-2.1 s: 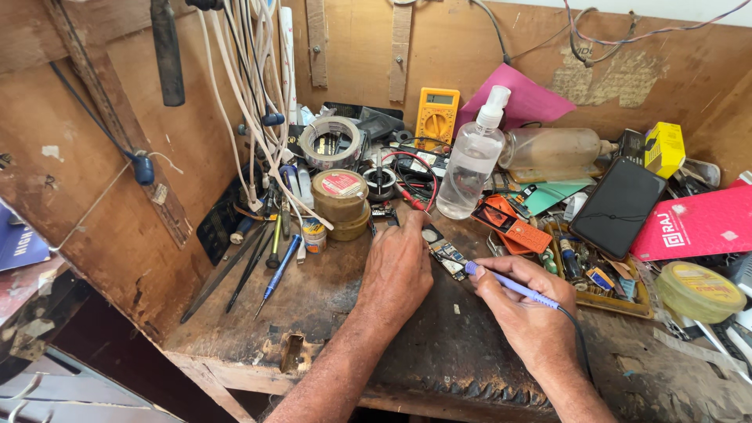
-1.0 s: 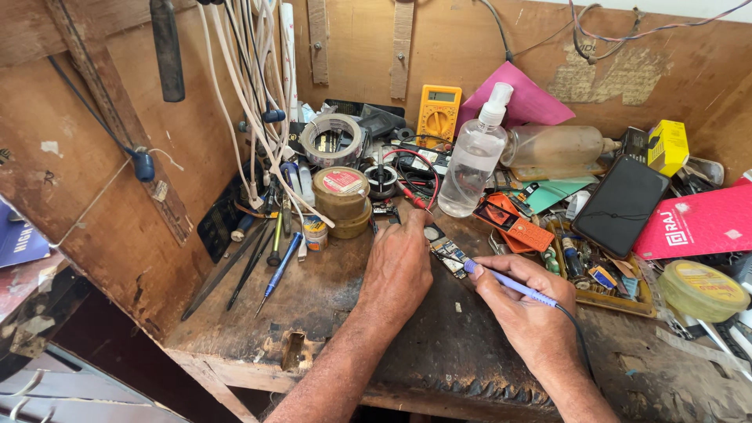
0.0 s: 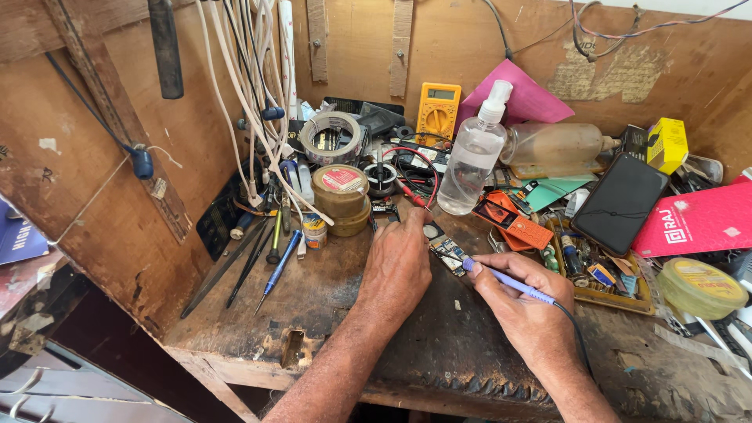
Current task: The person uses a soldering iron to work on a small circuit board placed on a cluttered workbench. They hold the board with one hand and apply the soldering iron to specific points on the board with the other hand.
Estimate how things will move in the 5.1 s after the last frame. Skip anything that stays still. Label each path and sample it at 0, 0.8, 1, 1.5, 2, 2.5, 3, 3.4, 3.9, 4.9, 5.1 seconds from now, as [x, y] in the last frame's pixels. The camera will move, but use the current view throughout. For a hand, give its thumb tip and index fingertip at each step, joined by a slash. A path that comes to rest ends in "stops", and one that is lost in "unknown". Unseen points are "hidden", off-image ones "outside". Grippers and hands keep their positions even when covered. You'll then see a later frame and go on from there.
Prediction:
purple-handled soldering iron: [505, 278] [505, 279] [505, 279] [509, 279] [515, 279] [532, 270] [535, 275] [542, 270] [544, 270] [528, 268] [536, 255]
small phone circuit board: [443, 246] [444, 245] [443, 246] [444, 248] [444, 248] [444, 248] [444, 248] [453, 249] [453, 248] [452, 232] [449, 234]
left hand: [419, 240]/[425, 219] [422, 240]/[425, 217] [421, 239]/[424, 218] [408, 237]/[410, 212] [405, 238]/[410, 213] [417, 226]/[419, 208] [396, 217]/[393, 207] [440, 256]/[447, 218] [433, 252]/[439, 221] [429, 243]/[436, 211] [427, 244]/[434, 216]
right hand: [474, 272]/[474, 265] [475, 271]/[474, 264] [475, 271]/[473, 264] [479, 271]/[477, 263] [483, 268]/[484, 258] [509, 250]/[508, 243] [515, 254]/[514, 247] [523, 249]/[523, 244] [524, 247]/[524, 242] [496, 257]/[490, 247] [507, 246]/[499, 239]

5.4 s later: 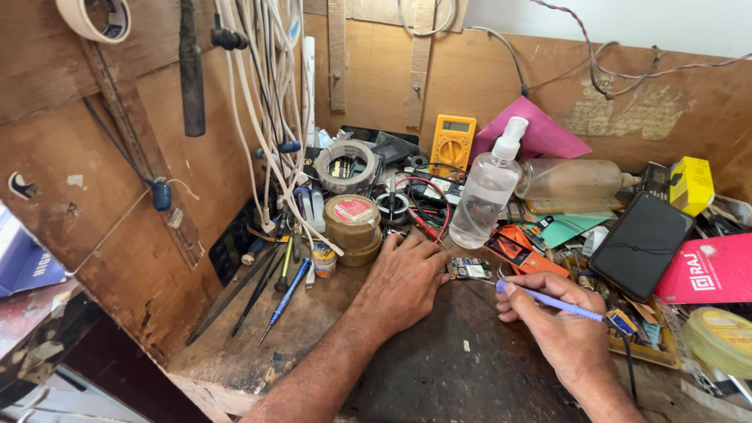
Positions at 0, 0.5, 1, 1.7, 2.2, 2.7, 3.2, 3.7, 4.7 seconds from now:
left hand: [444, 280]/[446, 256] [439, 281]/[449, 270] stops

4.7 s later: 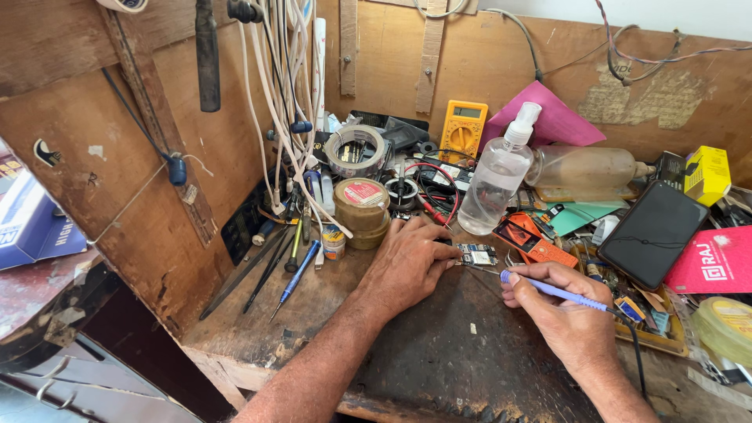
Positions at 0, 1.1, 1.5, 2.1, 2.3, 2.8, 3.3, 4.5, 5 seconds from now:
purple-handled soldering iron: [549, 289] [575, 282] [582, 283] [587, 282] [585, 282] [581, 280] [560, 285] [540, 285] [538, 285]
small phone circuit board: [468, 254] [472, 255] [473, 257] [455, 236] [449, 232] [464, 239] [455, 239] stops
left hand: [449, 265]/[458, 255] [467, 257]/[450, 239] [470, 271]/[456, 247] [457, 233]/[448, 231] [451, 236]/[442, 225] [459, 233]/[443, 218] [452, 235]/[436, 212] stops
right hand: [516, 281]/[511, 274] [541, 265]/[541, 257] [551, 264]/[551, 253] [554, 264]/[553, 253] [552, 263]/[552, 248] [549, 263]/[547, 249] [531, 269]/[535, 258] [508, 268]/[514, 259] [505, 268]/[512, 259]

